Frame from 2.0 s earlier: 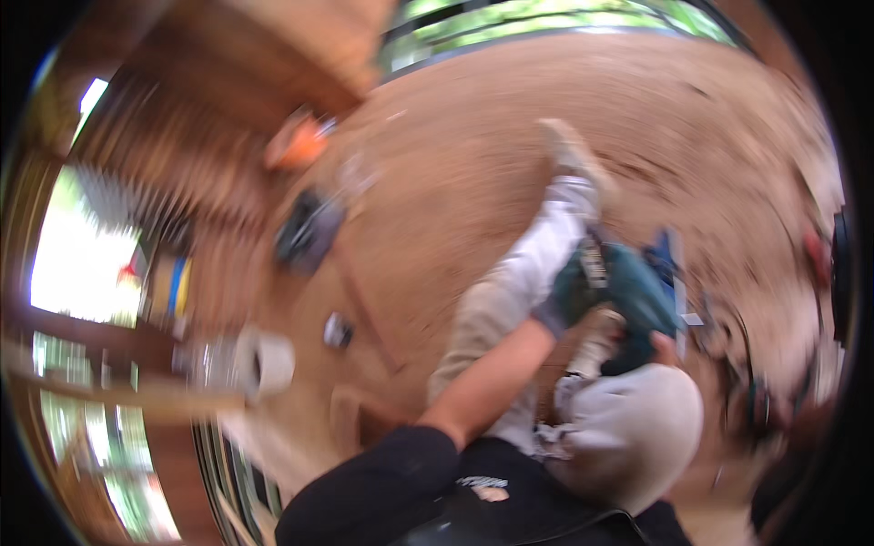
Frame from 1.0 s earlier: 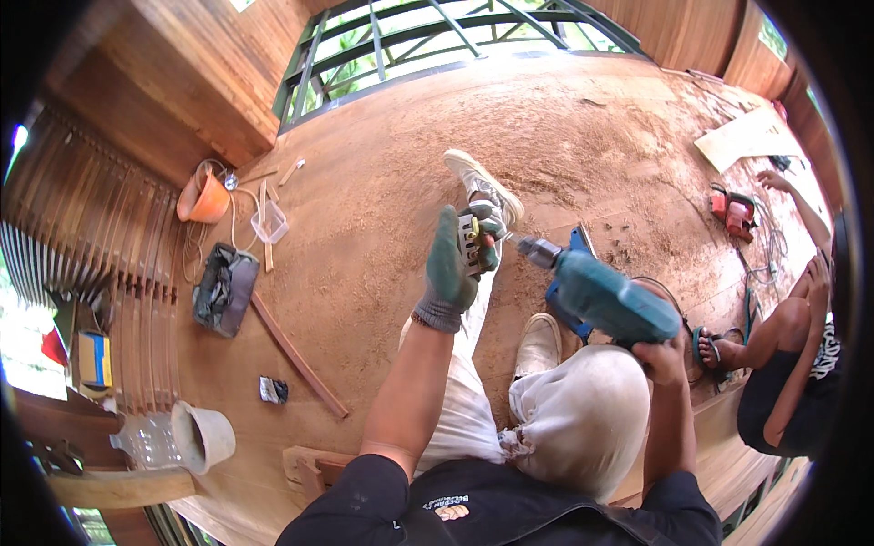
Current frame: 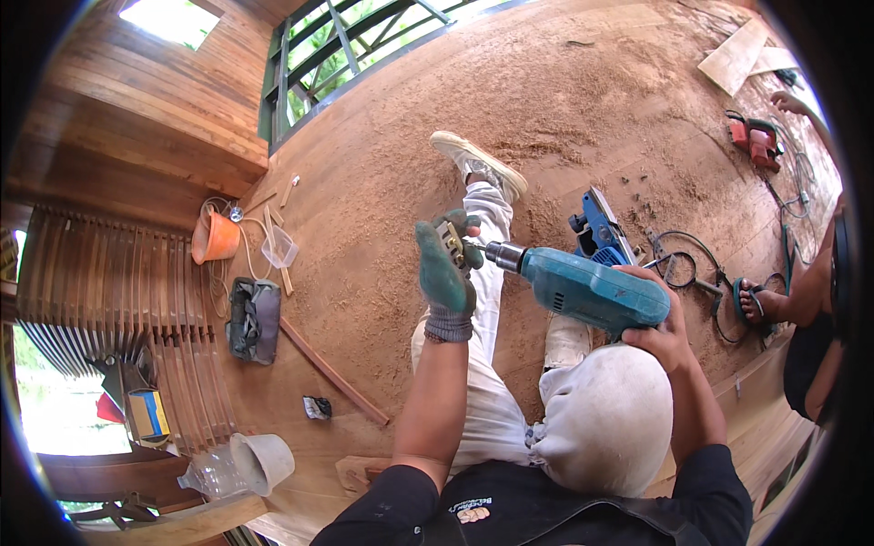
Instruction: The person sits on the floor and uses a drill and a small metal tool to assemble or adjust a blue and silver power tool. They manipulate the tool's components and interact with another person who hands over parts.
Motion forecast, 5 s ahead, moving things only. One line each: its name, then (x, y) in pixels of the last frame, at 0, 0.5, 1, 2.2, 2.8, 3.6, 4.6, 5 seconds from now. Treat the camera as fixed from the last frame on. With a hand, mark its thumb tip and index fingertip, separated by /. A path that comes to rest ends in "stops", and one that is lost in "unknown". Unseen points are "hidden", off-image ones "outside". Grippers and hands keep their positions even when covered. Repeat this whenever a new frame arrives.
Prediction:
small slotted metal blade holder: (452, 243) (460, 249) (447, 229) (436, 225) (438, 221) (460, 228) stops
left hand: (417, 228)/(460, 215) (426, 231)/(464, 215) (416, 214)/(459, 207) (406, 200)/(446, 200) (408, 198)/(451, 201) (422, 204)/(470, 212) (424, 217)/(471, 214) (425, 220)/(471, 214)
right hand: (626, 340)/(615, 270) (626, 340)/(615, 270) (607, 344)/(582, 262) (591, 331)/(589, 270) (596, 335)/(592, 271) (620, 337)/(610, 272) (628, 318)/(605, 266) (630, 315)/(607, 263)

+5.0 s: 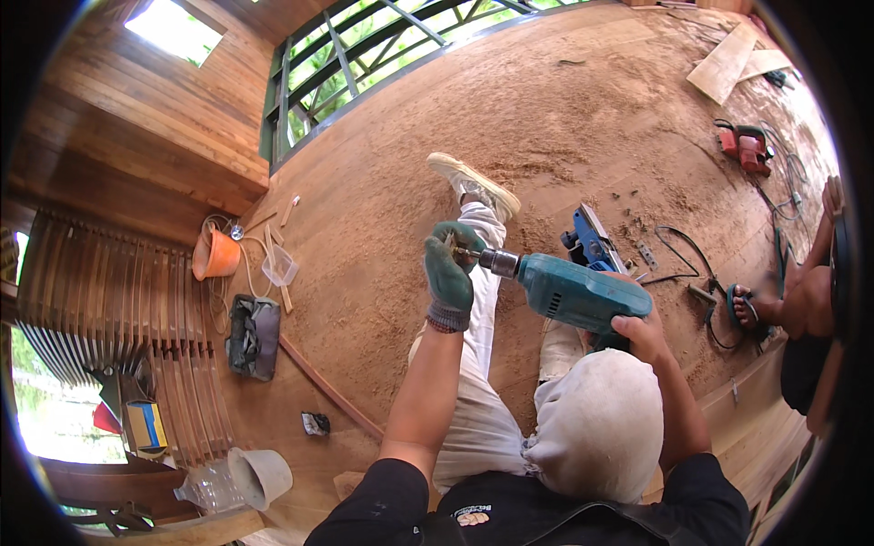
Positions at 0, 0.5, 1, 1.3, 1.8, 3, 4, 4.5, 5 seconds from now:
teal electric drill: (579, 292) (579, 294) (578, 298) (575, 296) (576, 297) (604, 301) (600, 309) (595, 304) (589, 308)
small slotted metal blade holder: (452, 247) (450, 246) (451, 249) (451, 249) (457, 253) (482, 266) (475, 267) (477, 264) (460, 266)
left hand: (420, 238)/(464, 233) (420, 235)/(463, 235) (420, 236)/(466, 239) (420, 235)/(466, 238) (428, 235)/(470, 242) (452, 239)/(486, 235) (440, 251)/(488, 244) (442, 246)/(490, 243) (426, 252)/(471, 249)
right hand: (619, 324)/(595, 276) (616, 328)/(597, 276) (610, 332)/(595, 280) (607, 333)/(596, 279) (610, 333)/(598, 282) (639, 339)/(625, 286) (637, 336)/(618, 297) (631, 330)/(616, 292) (606, 340)/(602, 301)

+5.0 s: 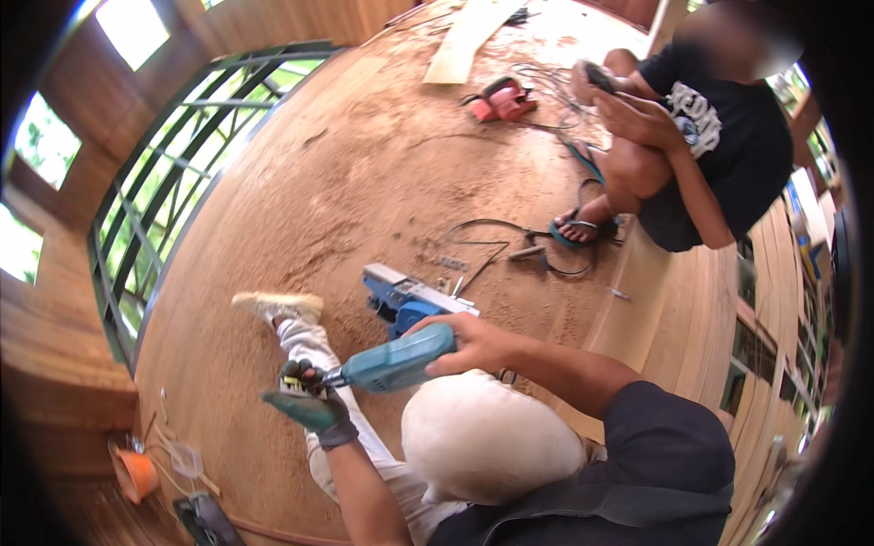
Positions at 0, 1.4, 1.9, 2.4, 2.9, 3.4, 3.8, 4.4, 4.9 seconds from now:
teal electric drill: (396, 360) (558, 352) (550, 347) (542, 348) (540, 326) stops
small slotted metal blade holder: (294, 386) (395, 343) (406, 318) (512, 199) stops
left hand: (260, 392)/(293, 368) (368, 307)/(388, 292) (383, 291)/(405, 276) (390, 274)/(411, 265) (470, 352)/(475, 341) (460, 403)/(459, 400) (465, 414)/(463, 420) (429, 410)/(430, 404) (317, 261)/(320, 261)
right hand: (432, 373)/(410, 344) (576, 326)/(551, 333) (566, 329)/(544, 339) (546, 346)/(559, 351) (476, 359)/(472, 360) (505, 314)/(510, 311) (469, 375)/(470, 373) (391, 386)/(399, 385) (382, 377)/(381, 371)

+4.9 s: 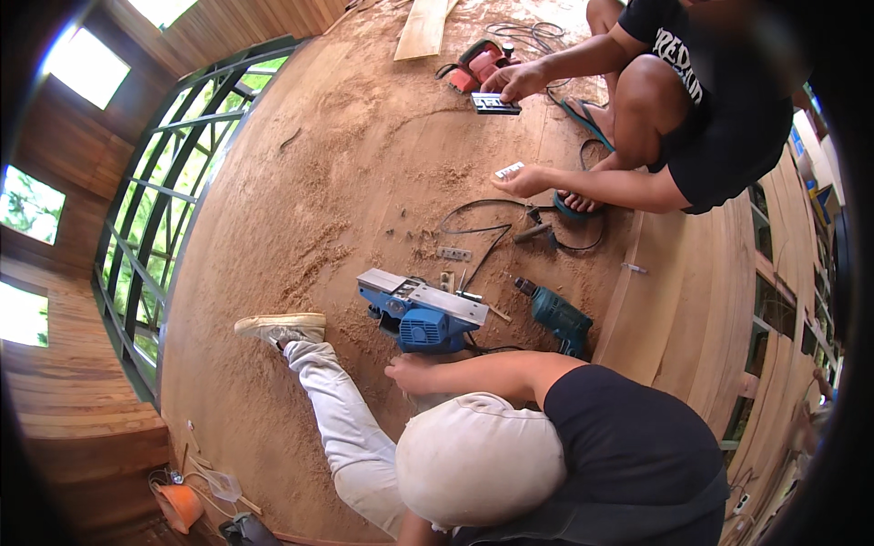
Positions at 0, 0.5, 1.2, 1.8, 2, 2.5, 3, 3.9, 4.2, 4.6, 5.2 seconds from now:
left hand: (307, 281)/(312, 279) (452, 422)/(454, 418) (453, 408)/(454, 406) (450, 398)/(458, 398) (451, 400)/(458, 401) (446, 408)/(449, 405) (314, 517)/(317, 503) (205, 313)/(214, 310) (296, 429)/(300, 423) (228, 422)/(238, 419) (192, 360)/(208, 354)
right hand: (399, 381)/(396, 376) (469, 322)/(466, 317) (483, 277)/(481, 275) (448, 235)/(448, 237) (437, 240)/(438, 241) (486, 201)/(487, 202) (487, 201)/(488, 202) (387, 474)/(377, 446) (330, 465)/(332, 456) (472, 526)/(474, 510) outside

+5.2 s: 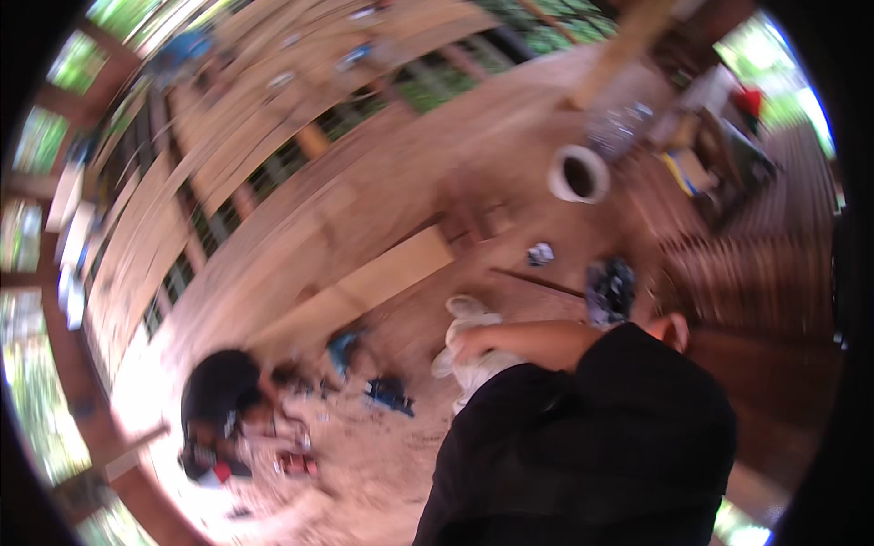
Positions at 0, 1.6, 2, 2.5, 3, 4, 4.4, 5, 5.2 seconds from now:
left hand: (450, 454)/(450, 450) (468, 449)/(473, 445) (470, 438)/(476, 432) (499, 472)/(501, 463) (497, 521)/(501, 515) (427, 394)/(426, 385) (412, 362)/(408, 352) (413, 401)/(413, 395) (415, 409)/(415, 408)
right hand: (458, 368)/(454, 351) (502, 378)/(504, 375) (505, 322)/(507, 314) (485, 351)/(486, 341) (441, 476)/(438, 462) (406, 420)/(411, 416) (371, 402)/(366, 400) (386, 391)/(380, 395) (393, 391)/(386, 398)

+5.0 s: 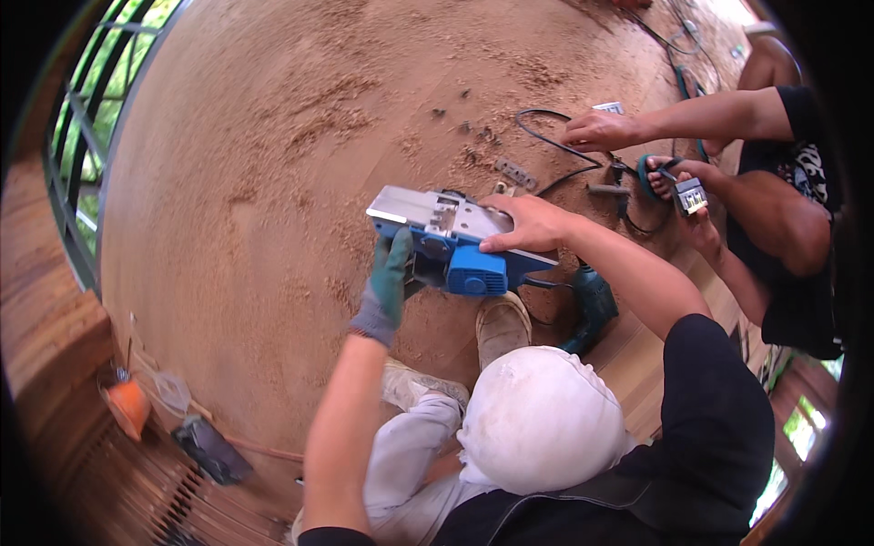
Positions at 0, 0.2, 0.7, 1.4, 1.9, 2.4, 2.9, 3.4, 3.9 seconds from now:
blue and silver electric planer: (457, 243) (444, 262) (405, 418) (399, 367) (405, 358) (404, 355) (406, 335) (409, 336) (418, 330)
small metal T-handle socket wrench: hidden hidden (514, 229) (514, 229) (514, 229) (514, 229) (514, 229) (514, 229) (492, 222)
left hand: (400, 231)/(404, 226) (387, 237)/(388, 217) unknown
right hand: (483, 252)/(485, 201) (467, 284)/(476, 219) (444, 414)/(425, 351) (402, 299)/(389, 316) (407, 293)/(395, 307) (411, 296)/(398, 305) (418, 279)/(408, 291) (425, 290)/(422, 289) (506, 212)/(502, 206)

